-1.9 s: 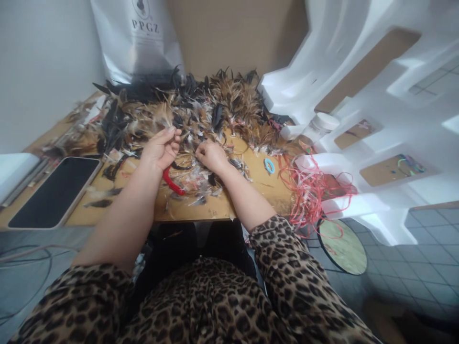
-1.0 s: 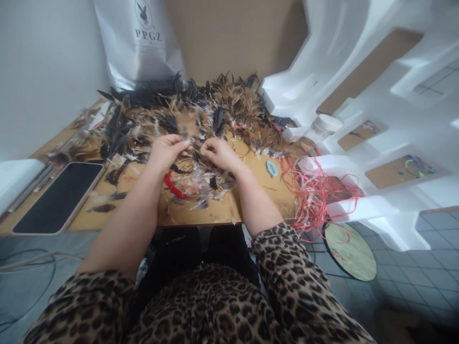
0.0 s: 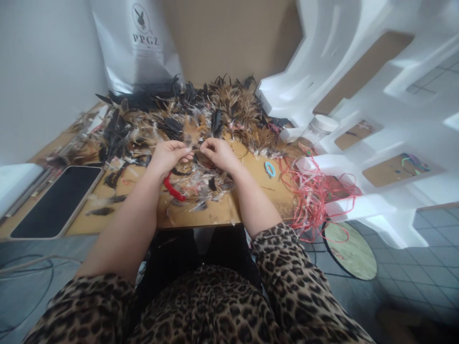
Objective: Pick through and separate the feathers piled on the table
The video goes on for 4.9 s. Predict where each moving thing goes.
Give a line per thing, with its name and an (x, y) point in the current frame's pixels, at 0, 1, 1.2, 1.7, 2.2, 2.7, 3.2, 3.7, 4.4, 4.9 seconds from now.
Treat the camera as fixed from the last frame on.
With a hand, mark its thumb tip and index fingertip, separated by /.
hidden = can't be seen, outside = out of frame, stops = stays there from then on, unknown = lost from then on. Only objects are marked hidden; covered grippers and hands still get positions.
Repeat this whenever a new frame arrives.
small bunch of brown feathers: (191, 134) (189, 134) (190, 135) (171, 126) (165, 126) (164, 126) (179, 133) (180, 132) (186, 133) (190, 135)
left hand: (192, 150)/(189, 149) (193, 150)/(193, 149) (194, 151)/(194, 151) (181, 142)/(180, 141) (176, 138)/(175, 138) (176, 140)/(175, 139) (186, 149)/(187, 148) (187, 147)/(187, 147) (190, 150)/(190, 149) (194, 153)/(194, 151)
right hand: (204, 149)/(203, 151) (195, 143)/(196, 147) (195, 144)/(198, 148) (195, 148)/(194, 148) (188, 159)/(182, 160) (195, 145)/(193, 145) (197, 146)/(195, 145) (201, 140)/(200, 141) (196, 139)/(201, 146) (193, 143)/(196, 148)

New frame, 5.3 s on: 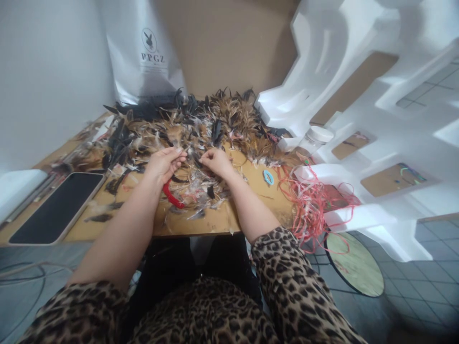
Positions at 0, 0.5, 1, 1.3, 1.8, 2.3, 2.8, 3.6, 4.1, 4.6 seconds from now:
small bunch of brown feathers: (176, 137) (174, 136) (180, 139) (183, 141) (181, 136) (188, 141) (192, 144) (175, 138) (175, 137) (182, 138)
left hand: (183, 151)/(183, 152) (182, 151)/(182, 151) (185, 155)/(185, 154) (187, 157)/(188, 157) (186, 151)/(185, 152) (191, 157)/(192, 157) (197, 161)/(196, 162) (184, 151)/(184, 152) (184, 151)/(184, 152) (189, 153)/(188, 154)
right hand: (198, 160)/(201, 163) (201, 159)/(203, 160) (206, 157)/(207, 155) (209, 154)/(210, 153) (197, 148)/(202, 156) (197, 147)/(204, 154) (196, 149)/(203, 156) (201, 166)/(201, 168) (202, 167)/(202, 169) (201, 162)/(202, 163)

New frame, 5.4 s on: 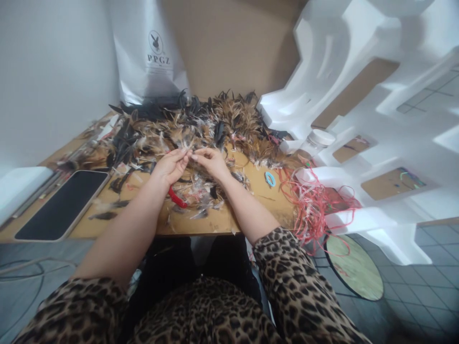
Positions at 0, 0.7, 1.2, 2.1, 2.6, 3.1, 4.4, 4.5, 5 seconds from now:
small bunch of brown feathers: (184, 139) (191, 141) (192, 142) (196, 144) (183, 139) (186, 141) (192, 143) stops
left hand: (186, 151)/(186, 149) (195, 155)/(195, 156) (195, 156)/(195, 156) (199, 161)/(198, 162) (190, 153)/(190, 154) (192, 155)/(192, 155) (197, 157)/(195, 158) (197, 156)/(195, 158) (199, 159)/(198, 161)
right hand: (193, 157)/(195, 156) (196, 152)/(200, 154) (199, 150)/(201, 154) (203, 146)/(205, 151) (215, 152)/(215, 154) (210, 152)/(212, 155) (199, 157)/(206, 160) stops

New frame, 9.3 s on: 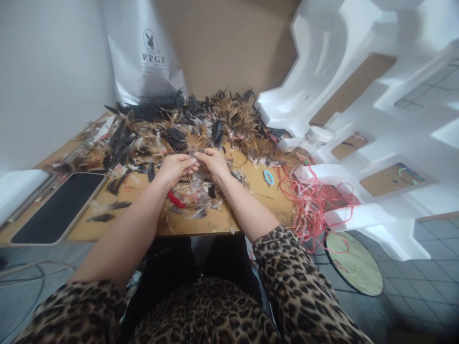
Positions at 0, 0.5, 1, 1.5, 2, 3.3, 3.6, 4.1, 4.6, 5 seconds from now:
small bunch of brown feathers: (194, 144) (183, 140) (182, 140) (184, 140) (182, 139) (193, 145) (183, 142) (189, 144) (191, 144) (181, 139)
left hand: (197, 161)/(197, 161) (193, 155)/(193, 156) (191, 153)/(190, 155) (192, 153)/(191, 155) (191, 153)/(191, 153) (197, 161)/(197, 163) (190, 156)/(191, 154) (194, 159)/(193, 159) (197, 161)/(197, 161) (190, 153)/(190, 155)
right hand: (194, 152)/(203, 158) (209, 146)/(210, 147) (218, 165)/(214, 165) (208, 154)/(205, 156) (199, 159)/(197, 161) (199, 154)/(200, 152) (192, 161)/(196, 143) (194, 160)/(197, 147) (195, 154)/(197, 156) (211, 146)/(211, 149)

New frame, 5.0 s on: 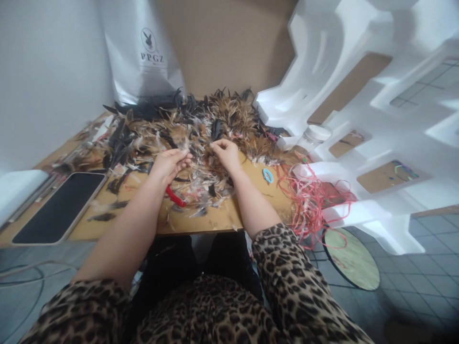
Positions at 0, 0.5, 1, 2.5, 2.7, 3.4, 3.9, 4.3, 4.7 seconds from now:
small bunch of brown feathers: (181, 139) (182, 140) (184, 142) (186, 141) (188, 142) (194, 144) (194, 144) (184, 140) (191, 143)
left hand: (189, 152)/(189, 154) (189, 152)/(189, 153) (193, 156)/(193, 156) (192, 156)/(192, 155) (194, 158)/(194, 156) (199, 160)/(198, 162) (198, 161)/(198, 163) (192, 155)/(192, 158) (197, 160)/(197, 160)
right hand: (211, 145)/(211, 148) (205, 152)/(205, 152) (211, 139)/(214, 142) (197, 149)/(197, 151) (197, 150)/(201, 155) (197, 150)/(202, 156) (195, 153)/(199, 156) (214, 140)/(218, 149) (197, 148)/(200, 154)

